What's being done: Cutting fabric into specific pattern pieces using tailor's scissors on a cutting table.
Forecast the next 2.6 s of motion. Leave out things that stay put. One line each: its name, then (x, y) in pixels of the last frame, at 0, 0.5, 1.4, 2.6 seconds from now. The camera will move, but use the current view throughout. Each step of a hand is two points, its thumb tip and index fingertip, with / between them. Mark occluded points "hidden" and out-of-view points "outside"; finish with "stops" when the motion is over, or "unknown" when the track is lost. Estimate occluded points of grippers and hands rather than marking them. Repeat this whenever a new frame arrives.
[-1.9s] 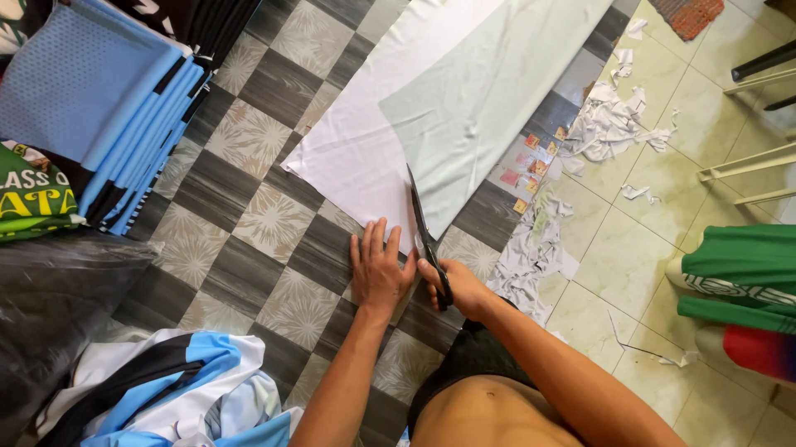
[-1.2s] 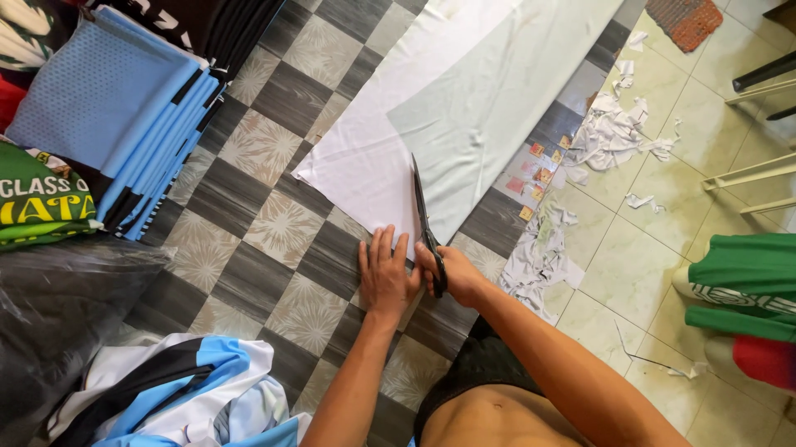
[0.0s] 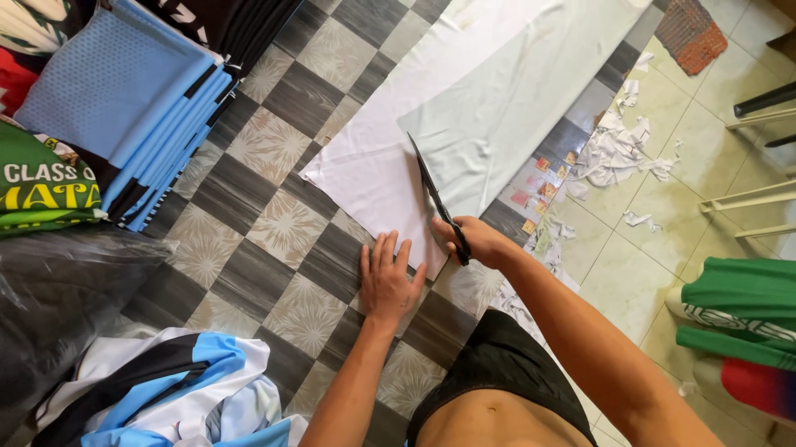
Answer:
black tailor's scissors: (439, 205) (439, 192) (434, 171) (412, 148)
white fabric offcut: (373, 184) (373, 184) (371, 186) (371, 222)
left hand: (426, 262)/(409, 240) (425, 265)/(408, 243) (425, 266)/(407, 244) (420, 297)/(404, 279)
right hand: (429, 220)/(447, 240) (432, 210)/(452, 226) (427, 190)/(449, 203) (403, 163)/(431, 178)

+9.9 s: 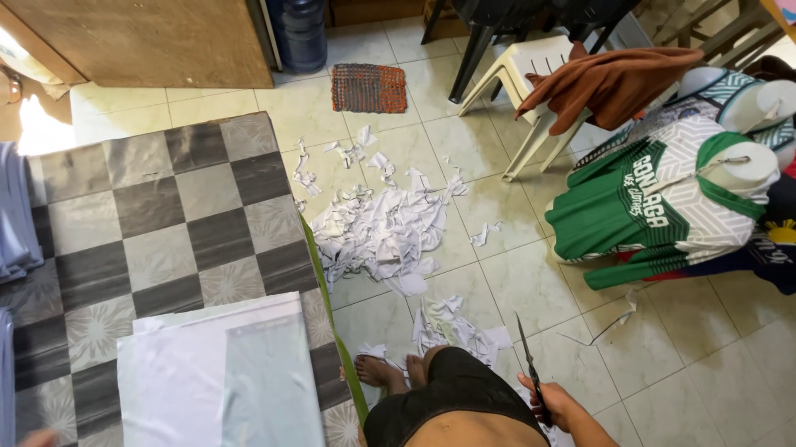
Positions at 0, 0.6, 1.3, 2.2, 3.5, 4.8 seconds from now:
black tailor's scissors: (532, 372) (463, 147) (384, 286) (354, 297) (344, 296) (325, 301)
left hand: (191, 400)/(151, 394) outside outside outside stops
right hand: (514, 372)/(533, 390) (464, 122)/(456, 140) (406, 295)/(413, 292) (379, 307)/(390, 296) (369, 307)/(383, 294) (348, 313)/(365, 295)

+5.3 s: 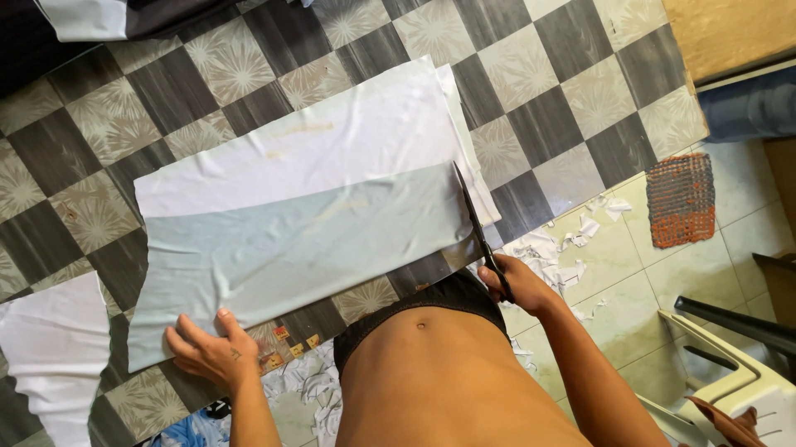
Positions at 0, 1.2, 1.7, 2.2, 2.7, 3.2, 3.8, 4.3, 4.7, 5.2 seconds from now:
black tailor's scissors: (481, 238) (474, 218) (520, 187) (507, 147) (501, 137) (494, 122) (490, 123) (494, 125) (499, 125) (497, 140)
left hand: (222, 312)/(183, 317) (221, 311)/(184, 315) (283, 291)/(238, 298) (448, 222)/(403, 220) stops
right hand: (478, 269)/(493, 280) (467, 243)/(485, 255) (533, 207)/(551, 213) (538, 160)/(548, 153) (539, 148)/(545, 134) (537, 127)/(538, 112) (532, 127)/(533, 108) (530, 131)/(534, 112) (538, 133)/(544, 115) (532, 145)/(546, 134)

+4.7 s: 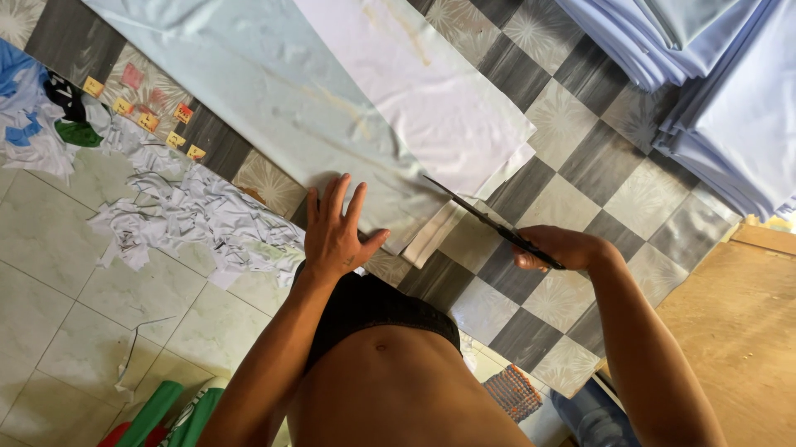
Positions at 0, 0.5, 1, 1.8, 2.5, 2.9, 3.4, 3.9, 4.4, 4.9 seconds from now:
black tailor's scissors: (498, 227) (484, 232) (489, 230) (487, 224) (478, 238) (474, 238) (472, 229) (462, 217) (456, 208) (439, 190)
left hand: (389, 229)/(364, 184) (389, 230)/(364, 186) (390, 230)/(364, 186) (389, 230)/(363, 186) (387, 233)/(363, 189) (385, 235)/(363, 190) (406, 227)/(385, 183) (406, 231)/(384, 182) stops
right hand: (507, 264)/(523, 261) (495, 265)/(509, 272) (504, 262)/(516, 267) (500, 255)/(514, 259) (482, 271)/(497, 279) (474, 276)/(490, 281) (470, 269)/(486, 273) (463, 258)/(483, 262) (457, 248)/(480, 255) (439, 225)/(460, 233)

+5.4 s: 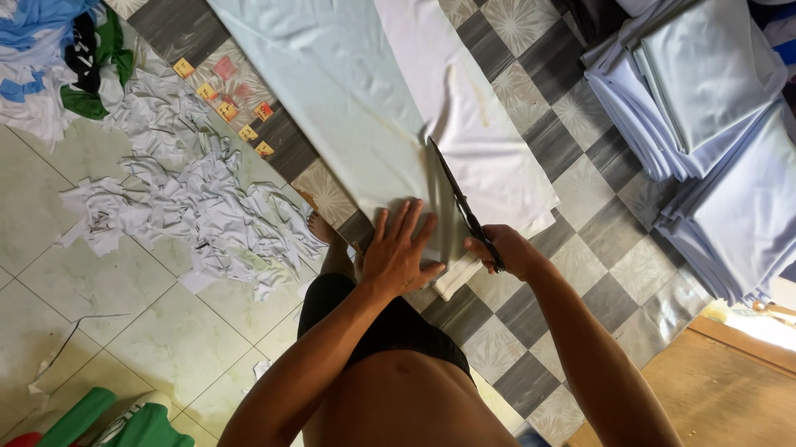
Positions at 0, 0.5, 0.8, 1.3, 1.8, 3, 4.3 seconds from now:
black tailor's scissors: (466, 211) (462, 200) (454, 184) (446, 167) (437, 150) (420, 111) (392, 63)
left hand: (442, 264)/(434, 213) (441, 267)/(433, 216) (439, 265)/(432, 215) (374, 209)/(354, 156) (327, 171)/(300, 126) (323, 171)/(303, 135) (324, 179)/(303, 141)
right hand: (461, 243)/(478, 254) (456, 225)/(472, 237) (446, 211)/(463, 225) (442, 196)/(458, 210) (433, 183)/(450, 197) (417, 149)/(438, 155) (378, 90)/(403, 110)

